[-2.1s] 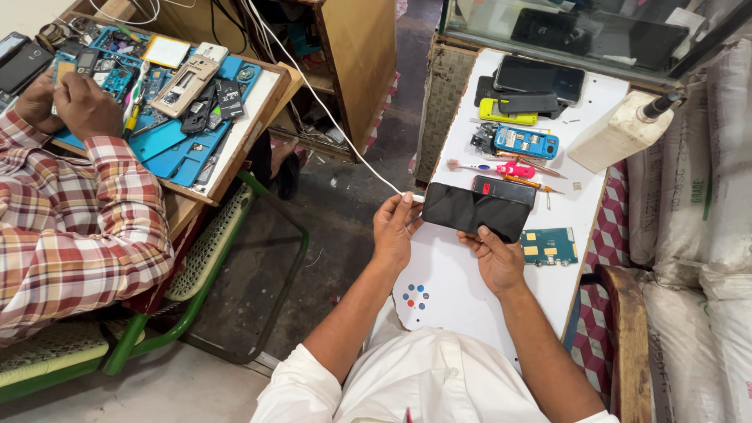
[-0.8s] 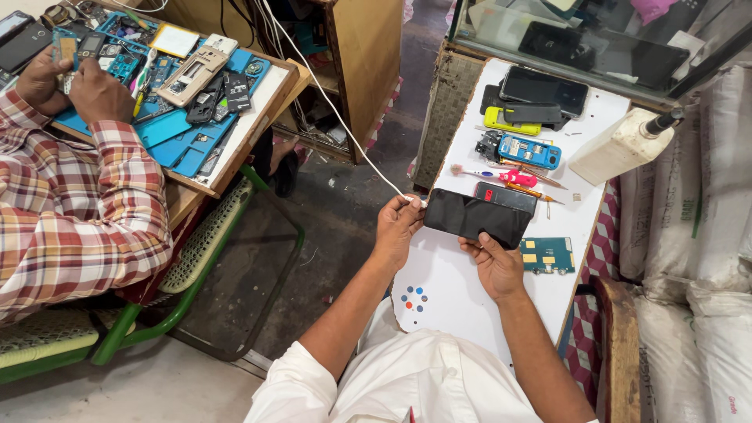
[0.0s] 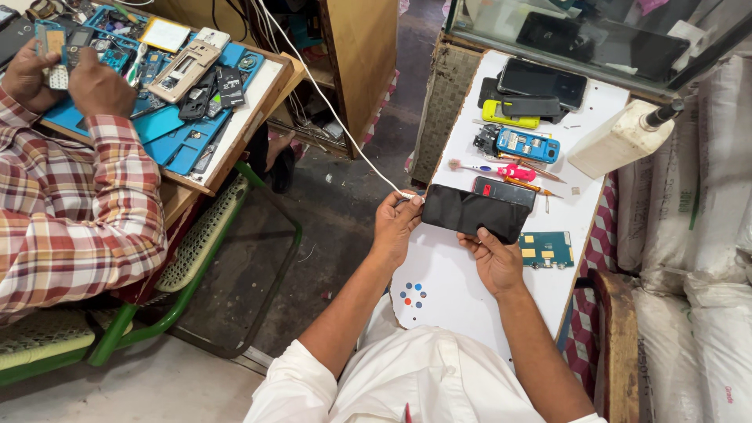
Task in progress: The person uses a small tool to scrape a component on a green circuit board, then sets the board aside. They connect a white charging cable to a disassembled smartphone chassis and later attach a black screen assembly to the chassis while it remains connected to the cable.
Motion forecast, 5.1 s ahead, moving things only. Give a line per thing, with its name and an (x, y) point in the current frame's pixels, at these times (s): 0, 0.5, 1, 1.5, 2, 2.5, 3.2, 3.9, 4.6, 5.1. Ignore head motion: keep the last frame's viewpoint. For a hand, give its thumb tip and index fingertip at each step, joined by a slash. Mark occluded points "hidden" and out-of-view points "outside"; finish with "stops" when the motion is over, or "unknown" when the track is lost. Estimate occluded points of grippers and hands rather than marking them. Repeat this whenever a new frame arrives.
left hand: (418, 198)/(414, 197) (418, 198)/(415, 197) (418, 197)/(415, 197) (419, 197)/(416, 197) (423, 198)/(417, 197) (424, 200)/(429, 199) stops

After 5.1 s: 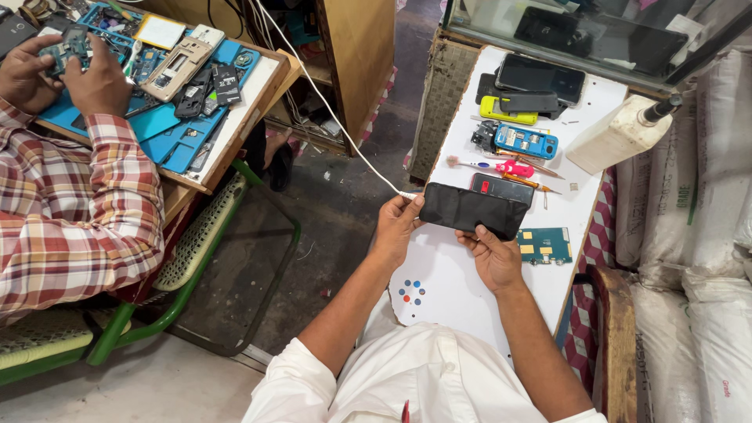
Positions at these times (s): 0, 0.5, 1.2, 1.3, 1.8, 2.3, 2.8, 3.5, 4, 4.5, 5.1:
white charging cable: (328, 107) (336, 112) (352, 135) (354, 135) (359, 132) (356, 114) (356, 103) (352, 108) (350, 109) (355, 115) (357, 115)
left hand: (420, 197)/(426, 201) (421, 196)/(426, 199) (421, 194)/(430, 193) (421, 195)/(431, 194) (436, 212)/(437, 200) (439, 216)/(441, 206) (443, 219)/(441, 205) (407, 203)/(417, 200) (406, 196)/(411, 200) stops

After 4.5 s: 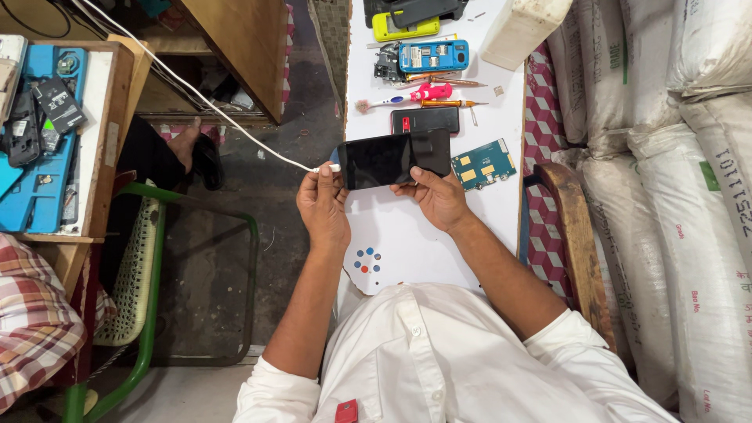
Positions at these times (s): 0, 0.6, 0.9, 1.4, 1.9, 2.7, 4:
black smartphone with open back: (395, 159) (395, 160) (393, 159) (396, 161) (376, 191) (378, 182) (386, 179)
white charging cable: (207, 102) (210, 101) (206, 104) (216, 98) (251, 89) (273, 112) (273, 112)
left hand: (324, 167)/(332, 170) (323, 168)/(331, 169) (326, 167)/(332, 171) (354, 173)/(356, 168) (360, 183)/(372, 177) (369, 189)/(365, 184) (399, 215)/(383, 188)
right hand: (416, 169)/(403, 165) (417, 169)/(405, 166) (415, 169)/(404, 168) (413, 177)/(402, 169) (403, 211)/(386, 190) (403, 218)/(400, 179) (442, 86)/(426, 55)

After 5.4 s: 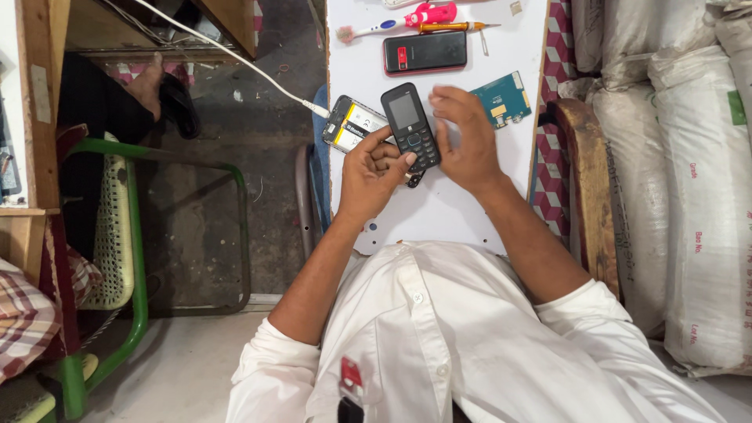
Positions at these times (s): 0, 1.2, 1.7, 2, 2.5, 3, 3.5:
blue keypad phone: (410, 127) (386, 122) (393, 121) stops
left hand: (412, 157)/(402, 127) (379, 144)/(381, 114) (383, 145)/(385, 113) (387, 145)/(388, 112) (383, 142)/(385, 112) stops
right hand: (432, 123)/(436, 103) (403, 166)/(409, 151) (403, 163)/(410, 141) (405, 153)/(409, 143) (403, 160)/(411, 138) (397, 163)/(410, 142) (399, 164)/(414, 135)

